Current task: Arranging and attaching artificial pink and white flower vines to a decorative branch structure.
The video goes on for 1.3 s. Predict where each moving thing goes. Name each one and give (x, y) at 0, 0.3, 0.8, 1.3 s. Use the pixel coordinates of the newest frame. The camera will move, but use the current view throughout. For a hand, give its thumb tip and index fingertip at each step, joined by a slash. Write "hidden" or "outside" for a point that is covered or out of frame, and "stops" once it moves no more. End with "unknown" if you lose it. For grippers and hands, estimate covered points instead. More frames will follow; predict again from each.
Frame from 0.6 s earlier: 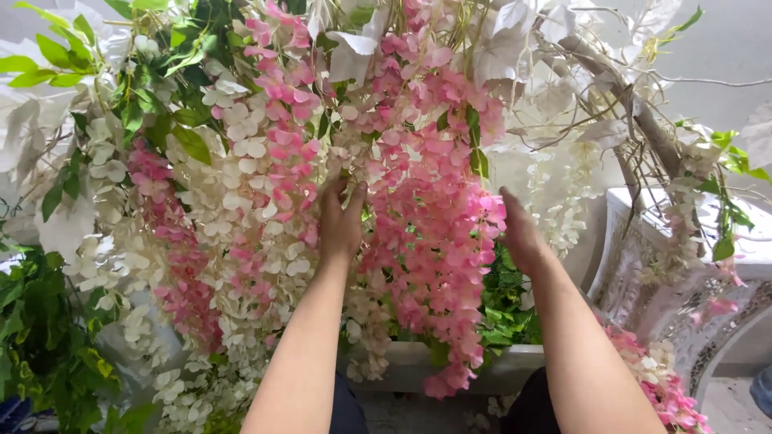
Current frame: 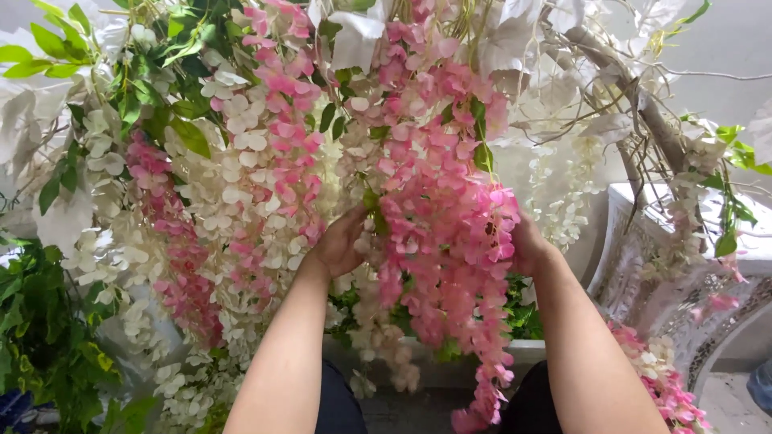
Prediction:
pink and white wisteria vine bunch: (437, 217) (443, 220) (437, 210) (438, 198)
left hand: (358, 201)/(377, 204) (375, 217)/(385, 237) (370, 234)/(363, 232) (333, 244)/(343, 240)
right hand: (516, 192)/(507, 194) (520, 209)/(509, 211) (512, 217)/(497, 220) (530, 208)/(517, 209)

